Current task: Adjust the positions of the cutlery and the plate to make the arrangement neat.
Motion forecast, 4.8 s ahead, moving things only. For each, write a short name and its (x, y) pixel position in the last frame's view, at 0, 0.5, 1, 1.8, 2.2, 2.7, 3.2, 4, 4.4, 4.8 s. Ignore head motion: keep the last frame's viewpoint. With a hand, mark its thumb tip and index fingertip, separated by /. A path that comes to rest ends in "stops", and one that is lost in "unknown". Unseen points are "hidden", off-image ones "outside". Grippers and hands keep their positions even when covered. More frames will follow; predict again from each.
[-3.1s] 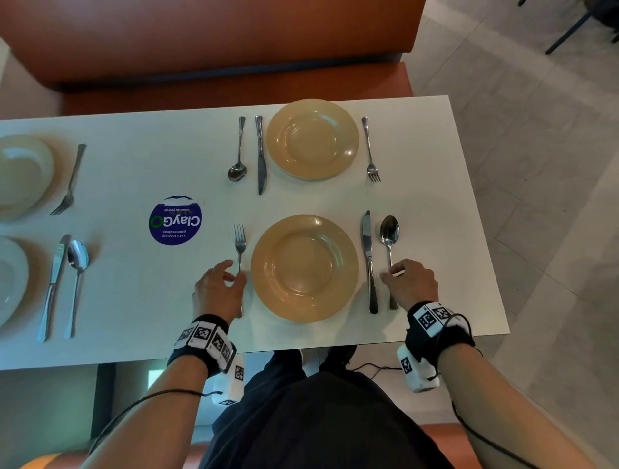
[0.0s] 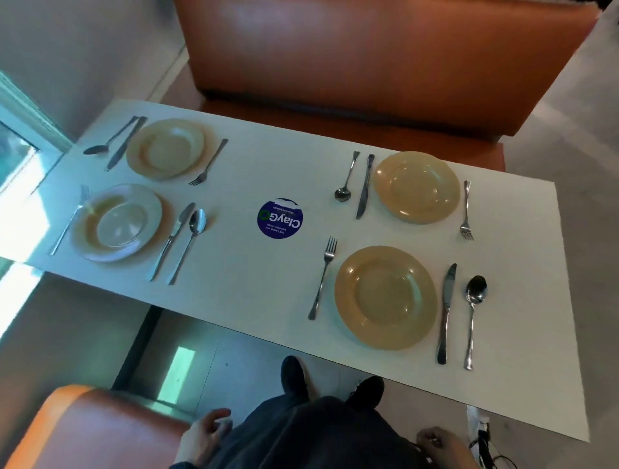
silver fork: (70, 222) (70, 222) (70, 222) (70, 222) (69, 218) (80, 217) (79, 213) (67, 208) stops

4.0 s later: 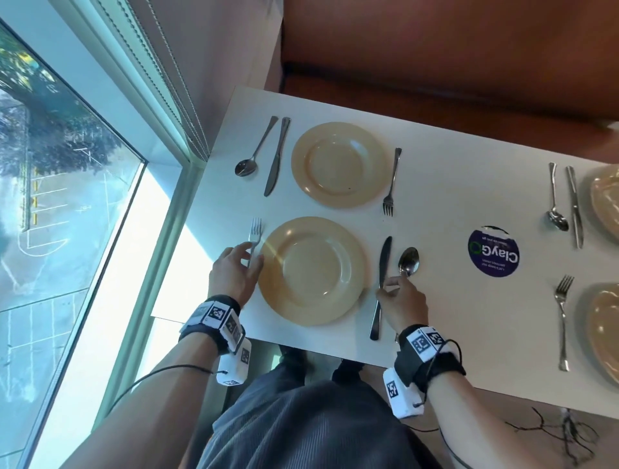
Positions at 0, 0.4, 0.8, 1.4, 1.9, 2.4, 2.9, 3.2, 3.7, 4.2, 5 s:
silver fork: (251, 254) (253, 252) (253, 252) (251, 256) (249, 258) (249, 258) (249, 258) (249, 259) (255, 240) stops
left hand: (259, 254)/(251, 245) (271, 270)/(260, 247) (272, 274)/(261, 249) (261, 259)/(249, 245) (248, 271)/(247, 260) (247, 272)/(246, 261) (249, 272)/(246, 262) (249, 273)/(245, 261) (234, 269)/(229, 257) (289, 235)/(282, 212) (330, 205)/(332, 190)
right hand: (380, 289)/(384, 283) (377, 300)/(380, 289) (371, 301)/(375, 289) (371, 300)/(377, 289) (370, 302)/(376, 290) (370, 301)/(377, 290) (368, 302)/(377, 290) (369, 304)/(378, 291) (381, 299)/(389, 289) (420, 270)/(423, 263) (389, 210)/(385, 189)

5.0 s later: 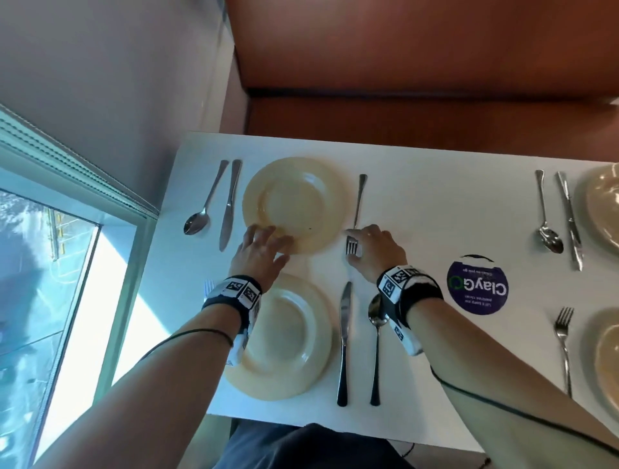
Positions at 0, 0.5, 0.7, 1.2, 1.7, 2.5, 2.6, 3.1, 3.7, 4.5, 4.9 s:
beige plate: (294, 205) (310, 192) stops
silver fork: (357, 215) (367, 202) (374, 201) stops
silver table knife: (230, 204) (230, 204) (230, 204) (231, 195) (235, 202) (252, 196) (253, 196) (254, 195) (254, 196) (254, 195) hidden
left hand: (286, 256)/(288, 238) (301, 244)/(305, 229) (302, 241)/(306, 226) (257, 209)/(250, 190) (234, 208)/(232, 204) (251, 196)/(250, 185) stops
right hand: (350, 255)/(346, 230) (366, 240)/(362, 224) (369, 239)/(367, 224) (370, 244)/(370, 221) (395, 263)/(405, 239) (448, 409)/(460, 382) (445, 420)/(458, 394) (438, 424)/(460, 401) stops

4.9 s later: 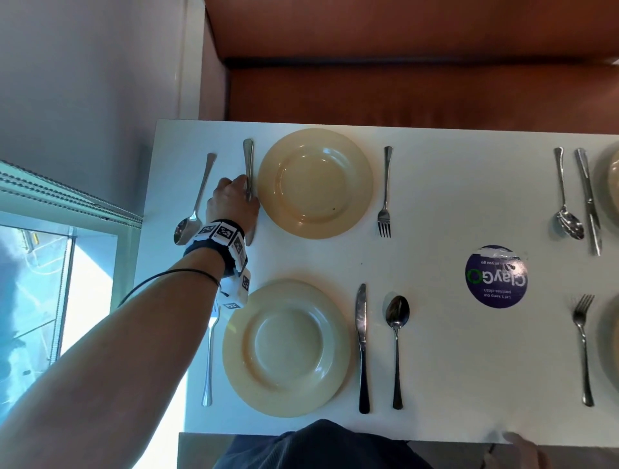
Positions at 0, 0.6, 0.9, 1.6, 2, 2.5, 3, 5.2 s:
silver spoon: (199, 199) (199, 199) (199, 199) (199, 199) (199, 199) hidden hidden (223, 191)

